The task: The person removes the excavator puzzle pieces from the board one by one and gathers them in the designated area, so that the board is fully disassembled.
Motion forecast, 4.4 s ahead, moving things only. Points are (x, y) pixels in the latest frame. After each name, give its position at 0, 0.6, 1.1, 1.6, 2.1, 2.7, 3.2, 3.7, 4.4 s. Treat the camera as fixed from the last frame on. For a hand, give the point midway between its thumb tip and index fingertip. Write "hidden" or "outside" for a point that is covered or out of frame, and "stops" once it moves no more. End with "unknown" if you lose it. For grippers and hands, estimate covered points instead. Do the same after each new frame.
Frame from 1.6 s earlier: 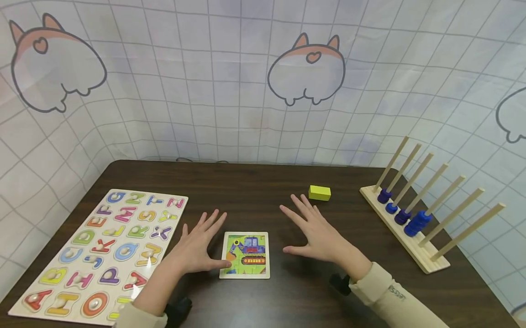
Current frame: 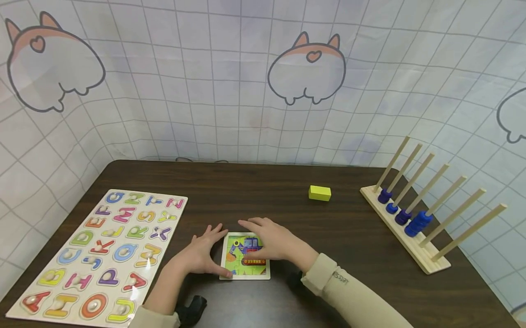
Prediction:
right hand: (242, 236) (235, 243) (228, 243) (235, 243) (235, 244) (235, 244) (236, 243) (233, 239) (234, 238)

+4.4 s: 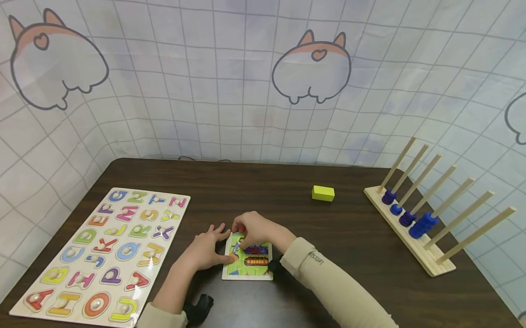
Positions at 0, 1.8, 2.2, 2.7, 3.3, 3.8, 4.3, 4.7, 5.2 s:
green corner puzzle piece with excavator arm: (238, 239) (281, 229) (288, 229) (292, 231) stops
right hand: (237, 238) (281, 227) (288, 226) (292, 227) (292, 227) (290, 226) (284, 228) (274, 230) (261, 236)

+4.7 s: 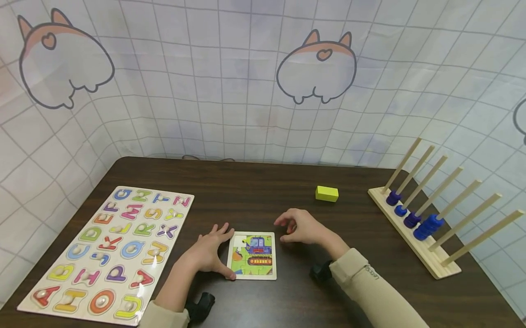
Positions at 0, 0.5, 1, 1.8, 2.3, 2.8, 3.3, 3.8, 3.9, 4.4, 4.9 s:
green and blue edge puzzle piece: (255, 241) (255, 241) (255, 241) (255, 241) (254, 242) (253, 241) (253, 240) (255, 240) (256, 240) (266, 238) (279, 236)
right hand: (277, 230) (264, 236) (256, 240) (249, 242) (249, 242) (249, 241) (249, 241) (252, 239) (254, 239) (264, 237) (278, 234)

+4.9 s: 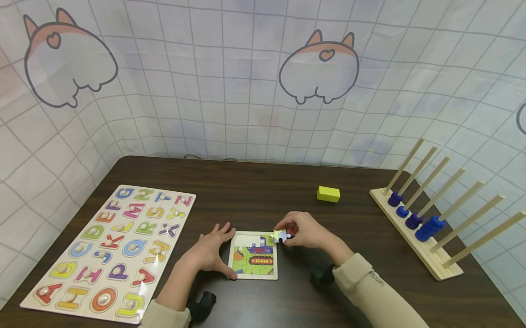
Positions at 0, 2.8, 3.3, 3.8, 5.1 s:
green and blue edge puzzle piece: (280, 236) (316, 231) stops
right hand: (279, 234) (314, 229) (305, 229) (293, 232) (263, 241)

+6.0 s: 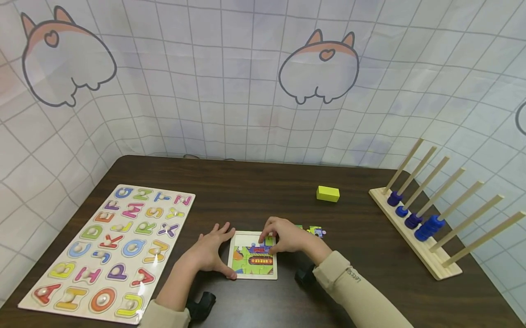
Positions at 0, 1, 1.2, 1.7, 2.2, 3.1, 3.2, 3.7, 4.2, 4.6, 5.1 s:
green corner puzzle piece with blue cab edge: (269, 241) (269, 241) (268, 241) (268, 239) (273, 241) (301, 235) (305, 234) (322, 231) (330, 231) (335, 231) (336, 232)
right hand: (263, 245) (264, 245) (264, 243) (264, 238) (270, 239) (298, 232) (302, 231) (318, 228) (327, 228) (331, 228) (331, 230)

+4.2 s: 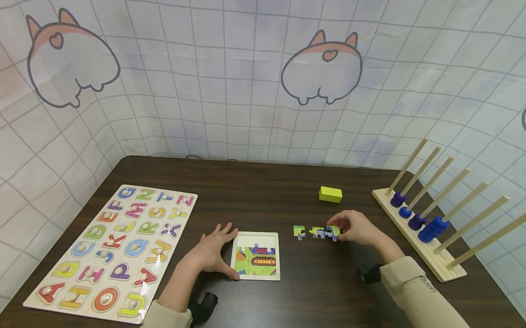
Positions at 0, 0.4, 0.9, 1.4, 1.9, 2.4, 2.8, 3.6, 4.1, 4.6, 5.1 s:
right hand: (329, 229) (333, 229) (334, 231) (333, 230) (330, 229) (318, 231) (305, 236) (282, 241) (265, 243) (253, 248) (248, 250)

